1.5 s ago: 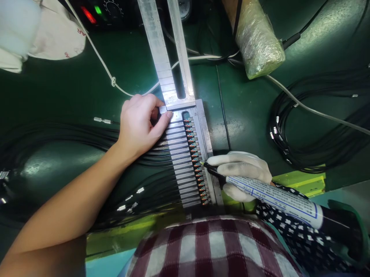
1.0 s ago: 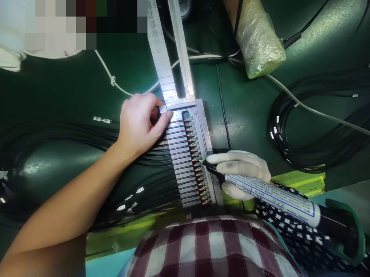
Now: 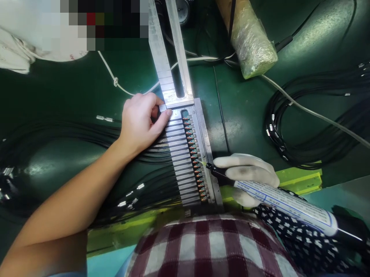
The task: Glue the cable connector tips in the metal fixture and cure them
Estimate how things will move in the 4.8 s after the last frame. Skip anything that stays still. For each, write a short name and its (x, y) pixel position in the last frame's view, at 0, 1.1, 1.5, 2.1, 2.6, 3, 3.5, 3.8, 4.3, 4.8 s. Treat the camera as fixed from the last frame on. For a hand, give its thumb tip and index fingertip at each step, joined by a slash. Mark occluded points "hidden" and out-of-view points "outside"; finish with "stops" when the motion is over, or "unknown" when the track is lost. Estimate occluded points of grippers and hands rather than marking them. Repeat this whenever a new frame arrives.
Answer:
glue syringe with white label: (289, 205) (282, 201) (281, 198) (289, 210) (279, 207) (282, 210) (282, 209) (281, 206) (287, 221) (282, 217)
right hand: (227, 183)/(224, 177) (220, 182)/(220, 174) (219, 178)/(219, 171) (227, 186)/(225, 182) (221, 184)/(220, 180) (221, 186)/(221, 181) (221, 186)/(220, 180) (223, 183)/(219, 179) (224, 189)/(223, 187) (223, 190)/(222, 187)

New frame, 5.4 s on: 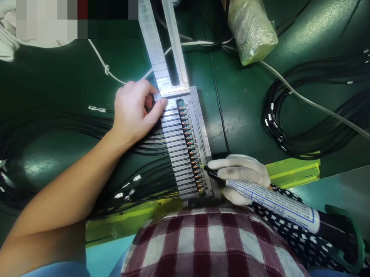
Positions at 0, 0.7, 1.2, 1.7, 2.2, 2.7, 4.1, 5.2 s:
glue syringe with white label: (282, 205) (279, 202) (278, 202) (281, 216) (279, 212) (282, 213) (288, 226) (282, 224)
right hand: (220, 183)/(220, 178) (219, 178)/(219, 175) (218, 178)/(219, 174) (222, 191)/(220, 184) (222, 187)/(219, 182) (221, 191)/(220, 183) (227, 196)/(223, 191) (224, 194)/(223, 190)

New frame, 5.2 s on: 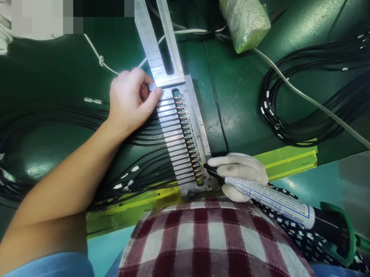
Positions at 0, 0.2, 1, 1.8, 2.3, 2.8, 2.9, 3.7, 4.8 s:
glue syringe with white label: (278, 202) (279, 201) (275, 197) (276, 207) (280, 209) (279, 206) (277, 206) (279, 213) (279, 212)
right hand: (221, 179)/(219, 175) (221, 179)/(220, 176) (219, 177)/(217, 172) (220, 186)/(218, 179) (222, 189)/(220, 181) (222, 184)/(219, 179) (222, 185)/(219, 178) (223, 192)/(220, 184) (222, 191)/(221, 183)

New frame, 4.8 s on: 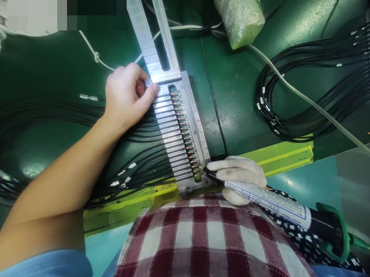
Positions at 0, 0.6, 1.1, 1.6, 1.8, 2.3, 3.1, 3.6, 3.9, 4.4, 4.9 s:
glue syringe with white label: (275, 204) (281, 209) (277, 210) (279, 210) (278, 211) (277, 207) (278, 212) (281, 213) (281, 213) (281, 212) (279, 211)
right hand: (219, 186)/(217, 177) (225, 192)/(221, 182) (221, 192)/(218, 184) (224, 197)/(219, 186) (223, 194)/(219, 185) (222, 188)/(218, 182) (225, 191)/(220, 186) (226, 196)/(221, 188) (227, 195)/(221, 188) (225, 193)/(220, 187) (225, 189)/(221, 184)

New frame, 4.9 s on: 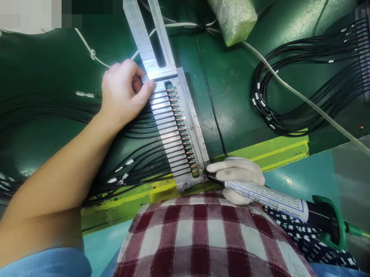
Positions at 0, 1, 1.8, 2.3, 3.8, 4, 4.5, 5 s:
glue syringe with white label: (274, 200) (274, 200) (282, 190) outside (367, 3) outside outside hidden
plastic-wrapped cardboard tube: (231, 15) (231, 15) (231, 15) outside (206, 117) (242, 81) (238, 23) hidden
slotted metal fixture lid: (145, 22) (145, 22) (145, 22) (145, 22) (145, 22) (145, 22) (145, 22) (155, 9)
left hand: (151, 87)/(142, 84) (151, 86)/(143, 83) (152, 83)/(146, 82) (245, 35)/(268, 23) (176, 163)/(172, 126) (183, 175)/(185, 149) (151, 156)/(152, 149) (150, 152)/(154, 148)
right hand: (222, 182)/(217, 177) (223, 186)/(220, 179) (233, 190)/(228, 177) outside (262, 106)/(229, 84) (269, 35)/(256, 34) outside unknown

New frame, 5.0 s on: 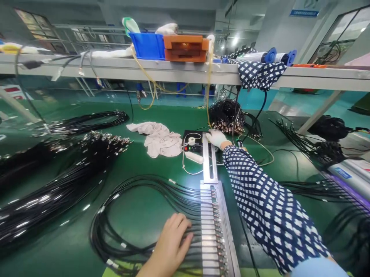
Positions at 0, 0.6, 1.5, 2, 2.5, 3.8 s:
slotted metal fixture lid: (209, 156) (220, 174) (217, 153) (218, 154) (216, 155) (218, 162)
black cable with metal connector: (182, 186) (182, 186) (182, 186) (176, 186) (161, 151) (160, 160)
left hand: (190, 233)/(193, 231) (197, 204)/(198, 205) (193, 192)/(194, 190) (182, 184)/(181, 182) (163, 149)/(165, 151) (165, 161)/(164, 160)
right hand: (205, 126)/(206, 126) (235, 175)/(228, 173) (230, 141)/(223, 137) (225, 140)/(218, 139) (226, 141)/(222, 137) (229, 148)/(224, 147)

